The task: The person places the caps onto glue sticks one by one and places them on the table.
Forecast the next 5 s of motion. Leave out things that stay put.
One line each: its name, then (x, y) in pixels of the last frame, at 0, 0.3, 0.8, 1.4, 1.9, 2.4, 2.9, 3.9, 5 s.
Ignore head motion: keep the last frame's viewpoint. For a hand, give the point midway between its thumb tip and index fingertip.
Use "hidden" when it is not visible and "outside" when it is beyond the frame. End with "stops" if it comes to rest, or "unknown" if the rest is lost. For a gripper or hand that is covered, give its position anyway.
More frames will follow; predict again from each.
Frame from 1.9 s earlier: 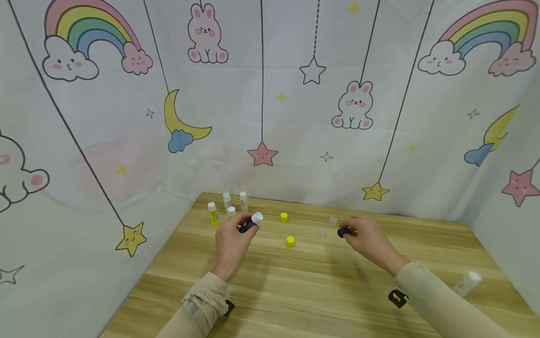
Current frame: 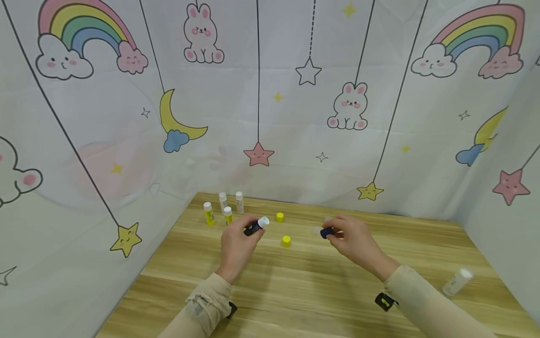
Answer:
dark blue glue stick: (256, 226) (257, 227) (261, 227) (265, 229) (267, 230) (271, 232) (276, 236) (283, 238) (286, 239)
dark blue cap: (326, 232) (324, 232) (319, 231) (316, 230) (312, 229) (310, 228) (310, 227) (306, 230) (301, 235)
left hand: (259, 223) (259, 224) (263, 225) (267, 227) (269, 228) (274, 229) (278, 232) (285, 236) (287, 237)
right hand: (319, 232) (317, 232) (312, 231) (309, 230) (306, 228) (304, 227) (304, 226) (299, 228) (296, 232)

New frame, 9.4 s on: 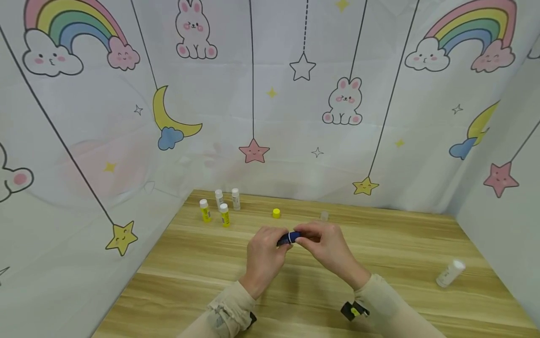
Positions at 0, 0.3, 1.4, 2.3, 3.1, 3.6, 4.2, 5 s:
dark blue glue stick: (285, 239) (286, 239) (292, 234) (295, 239) (315, 254) (334, 259) (356, 269) (379, 274)
dark blue cap: (294, 236) (295, 235) (299, 231) (307, 233) (328, 245) (344, 250) (365, 258) (387, 262)
left hand: (286, 237) (286, 236) (288, 232) (297, 234) (271, 215) (260, 209) (242, 200) (233, 199)
right hand: (289, 234) (290, 233) (294, 227) (302, 230) (320, 244) (336, 249) (356, 257) (377, 262)

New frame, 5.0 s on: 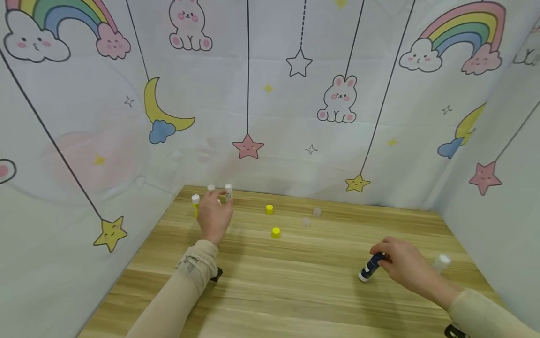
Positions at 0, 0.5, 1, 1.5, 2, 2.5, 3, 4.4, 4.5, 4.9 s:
dark blue glue stick: (370, 269) (384, 273) (397, 271) (403, 269) (410, 267) (415, 265) stops
dark blue cap: (378, 257) (394, 262) (405, 260) (412, 259) (418, 257) (423, 255) (425, 254) hidden hidden hidden
yellow glue stick: (218, 209) (218, 209) (218, 209) (218, 207) (219, 207) (223, 207) (226, 205) (231, 206) stops
left hand: (227, 195) (221, 197) (218, 200) (216, 207) (217, 208) (221, 207) (224, 206) (229, 204) stops
right hand: (368, 257) (382, 262) (394, 260) (400, 259) (406, 256) (411, 254) (413, 253) (396, 239) (392, 237) (372, 234)

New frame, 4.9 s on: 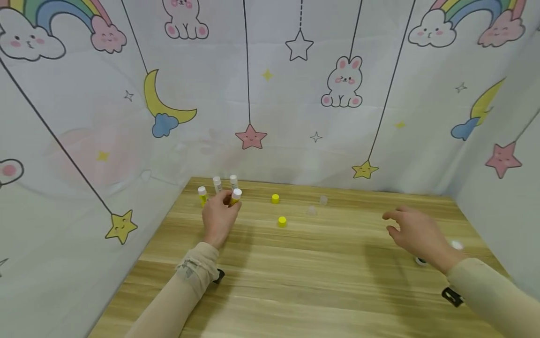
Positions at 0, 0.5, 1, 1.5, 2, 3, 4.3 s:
yellow glue stick: (235, 199) (236, 200) (238, 200) (241, 199) (246, 200) (248, 202) (247, 205)
left hand: (234, 197) (236, 198) (239, 198) (243, 198) (247, 198) (250, 200) (249, 202)
right hand: (379, 223) (356, 217) (338, 210) (320, 208) (304, 210) (285, 216) (273, 220)

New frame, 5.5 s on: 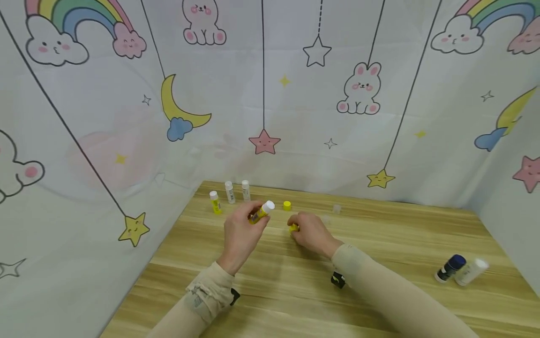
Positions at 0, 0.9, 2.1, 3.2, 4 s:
yellow glue stick: (262, 212) (263, 214) (266, 216) (268, 219) (270, 221)
yellow cap: (294, 227) (293, 228) (297, 222) (299, 216) (293, 216)
left hand: (263, 210) (264, 212) (267, 214) (268, 217) (269, 220)
right hand: (285, 227) (285, 228) (290, 220) (292, 213) (287, 213)

